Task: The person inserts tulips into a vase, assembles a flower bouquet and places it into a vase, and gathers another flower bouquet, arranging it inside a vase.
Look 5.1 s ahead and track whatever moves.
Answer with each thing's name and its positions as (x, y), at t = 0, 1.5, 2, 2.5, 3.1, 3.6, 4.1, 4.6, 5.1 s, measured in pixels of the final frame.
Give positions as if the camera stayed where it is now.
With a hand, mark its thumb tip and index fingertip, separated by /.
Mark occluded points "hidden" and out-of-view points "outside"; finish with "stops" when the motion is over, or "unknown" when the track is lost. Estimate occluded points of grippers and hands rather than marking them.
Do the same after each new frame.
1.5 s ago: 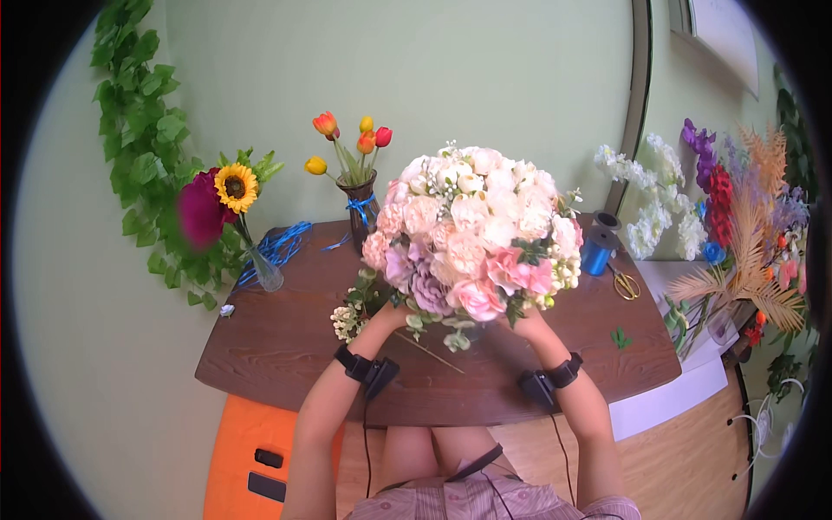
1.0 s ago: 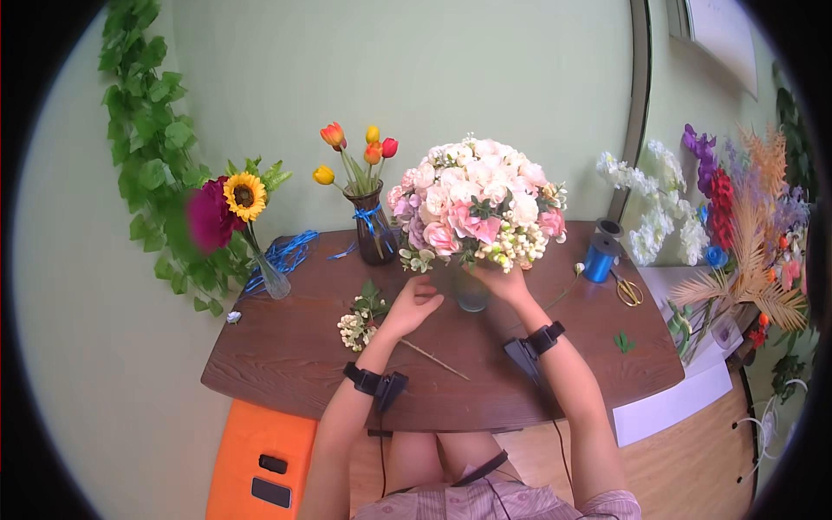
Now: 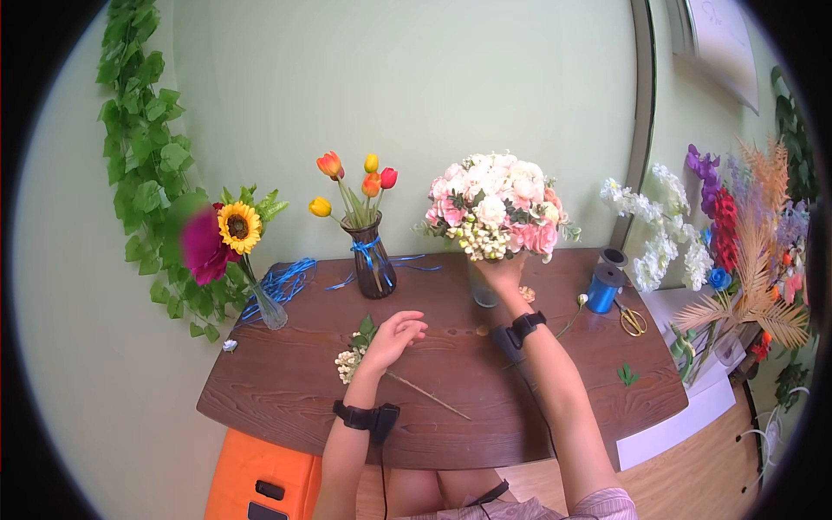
left hand: (416, 325)/(420, 316) (437, 262)/(417, 243) (432, 237)/(421, 217) (436, 245)/(408, 217) (465, 250)/(461, 220) (466, 246)/(454, 206) (444, 264)/(445, 234) (419, 266)/(421, 248) (384, 288)/(386, 276)
right hand: (474, 258)/(511, 234) (554, 241)/(567, 227) (485, 264)/(478, 238) (508, 247)/(506, 212) (513, 239)/(503, 217) (523, 233)/(524, 200) (555, 242)/(553, 232) (511, 279)/(521, 269) (463, 272)/(483, 253)

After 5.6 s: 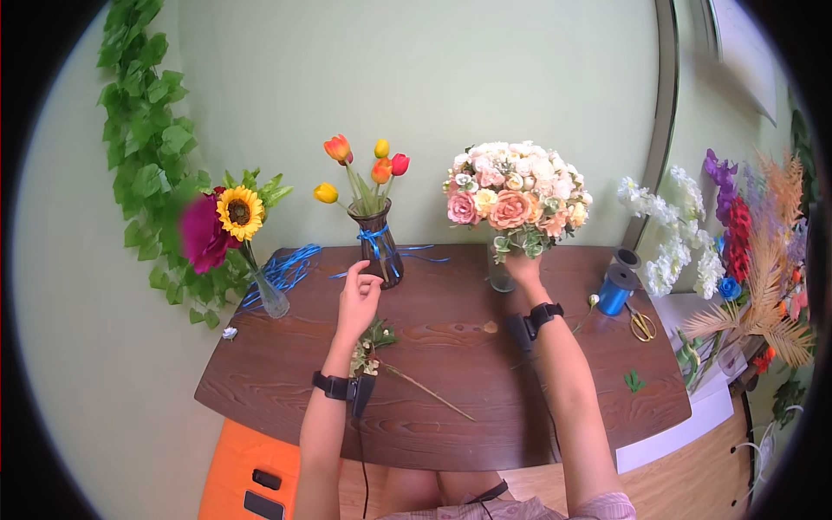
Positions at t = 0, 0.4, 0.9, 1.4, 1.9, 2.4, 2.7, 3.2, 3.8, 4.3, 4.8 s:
pink and white rose bouquet in a glass vase: (515, 204) (515, 201) (515, 201) (515, 201) (515, 201) (515, 201) (515, 201) (515, 201) (517, 203) (511, 203) (484, 231)
white berry sprig with green leaves: (372, 354) (372, 354) (372, 354) (372, 354) (364, 373) (377, 394) (397, 434) (507, 419) (637, 361) (653, 370) (661, 365)
left hand: (376, 284)/(368, 264) (377, 249)/(353, 236) (383, 240)/(359, 228) (365, 289)/(362, 282) (378, 364)/(382, 341) (375, 357)/(375, 351) (378, 358)/(388, 352) (479, 372)/(506, 356) (510, 282)/(494, 251) (525, 241)/(514, 224) (396, 384)/(390, 365)
right hand: (497, 248)/(512, 236) (534, 300)/(541, 291) (555, 399)/(551, 392) (547, 412)/(543, 409) (540, 419)/(540, 416) (549, 424)/(548, 424) (552, 425)/(550, 433) (543, 408)/(525, 418) (610, 378)/(604, 379) (615, 382)/(609, 375) (618, 380)/(620, 362)

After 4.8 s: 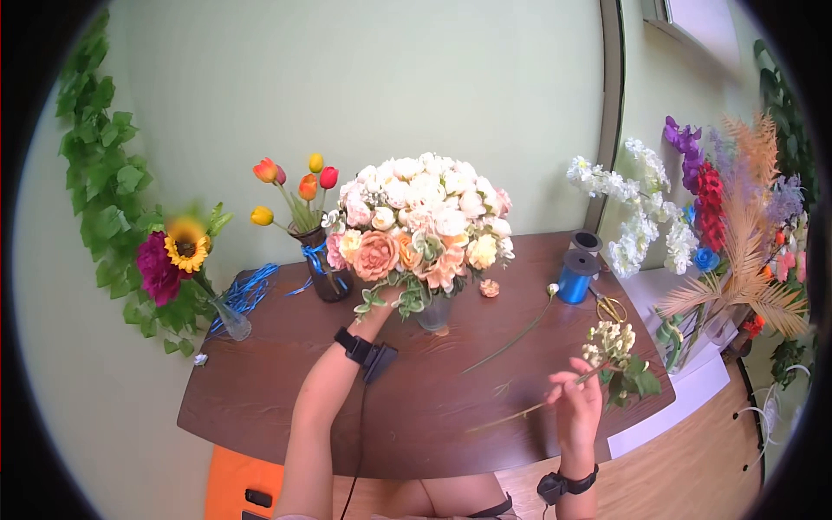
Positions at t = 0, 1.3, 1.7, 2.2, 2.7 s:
pink and white rose bouquet in a glass vase: (420, 234) (381, 324) stops
white berry sprig with green leaves: (611, 367) (617, 361) (598, 361) (567, 367) (585, 385)
left hand: (354, 395)/(346, 377) (370, 410)/(363, 395) (409, 394)/(447, 382) (405, 383)/(423, 311) (380, 364)/(398, 313)
right hand: (571, 380)/(574, 360) (547, 358)/(540, 338) (526, 362)/(514, 360) (494, 370)/(480, 369) (512, 374)/(496, 371)

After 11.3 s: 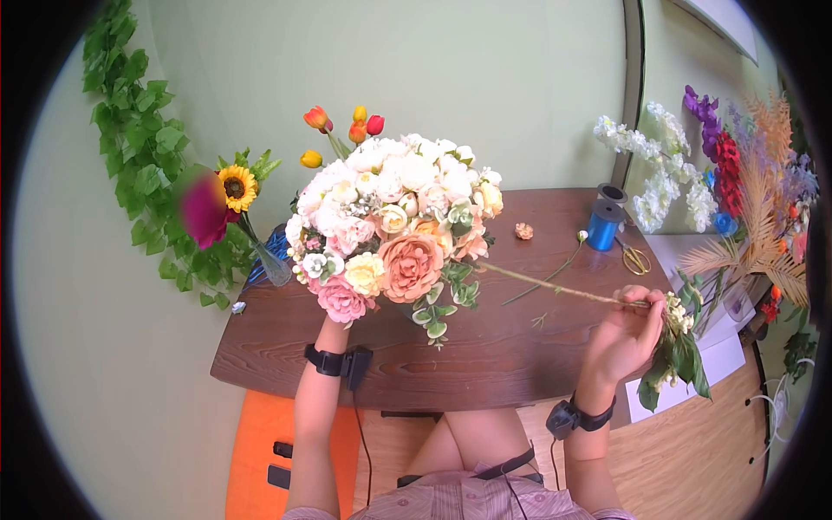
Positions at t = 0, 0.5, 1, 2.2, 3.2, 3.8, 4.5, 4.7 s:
pink and white rose bouquet in a glass vase: hidden (400, 232) hidden (391, 232) (366, 233) stops
white berry sprig with green leaves: (673, 325) (609, 386) (550, 416) (505, 341) (567, 317) (576, 329) (584, 425) (564, 427)
right hand: (662, 305)/(651, 298) (569, 344)/(561, 340) (507, 351)/(511, 340) (450, 277)/(449, 273) (490, 253)/(488, 256) (496, 256)/(493, 257) (533, 337)/(526, 322) (499, 345)/(497, 331)

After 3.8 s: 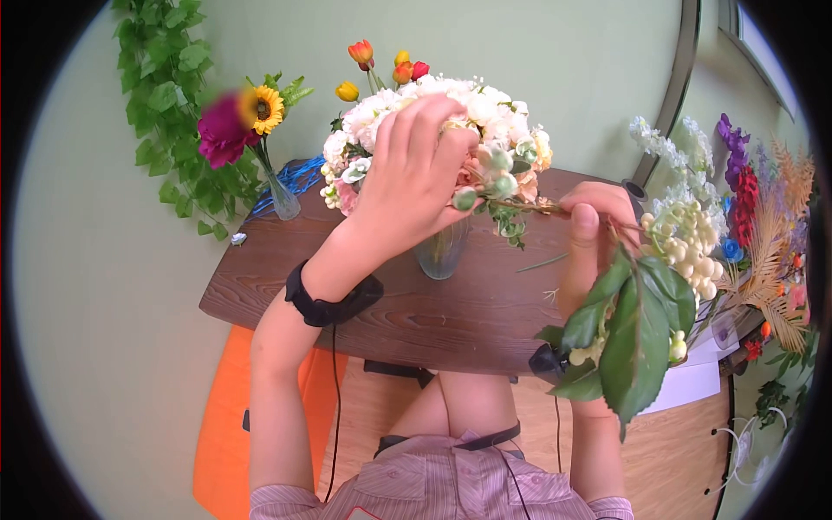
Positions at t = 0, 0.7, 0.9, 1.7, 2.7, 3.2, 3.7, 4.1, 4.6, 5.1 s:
pink and white rose bouquet in a glass vase: (449, 149) (435, 154) (431, 151) (408, 157) (419, 168) (429, 169) (438, 165) (442, 168) (440, 173) (434, 174)
white berry sprig with green leaves: (641, 286) (653, 374) (632, 377) (562, 228) (569, 247) (504, 287) (461, 337) (482, 309) (509, 291) (533, 250)
left hand: (469, 196)/(485, 140) (457, 182)/(444, 100) (462, 186)/(445, 105) (446, 177)/(443, 107) (417, 227)/(423, 202) (450, 227)/(449, 202) (460, 225)/(456, 200) (449, 241)/(444, 215) (444, 257)/(442, 229) (436, 256)/(437, 228)
right hand: (580, 200)/(570, 203) (617, 280)/(605, 268) (581, 285)/(575, 273) (480, 149)/(482, 146) (496, 192)/(503, 193) (462, 229)/(467, 227) (443, 288)/(444, 259) (442, 264)/(441, 235) (468, 270)/(472, 243) (494, 273)/(501, 248)

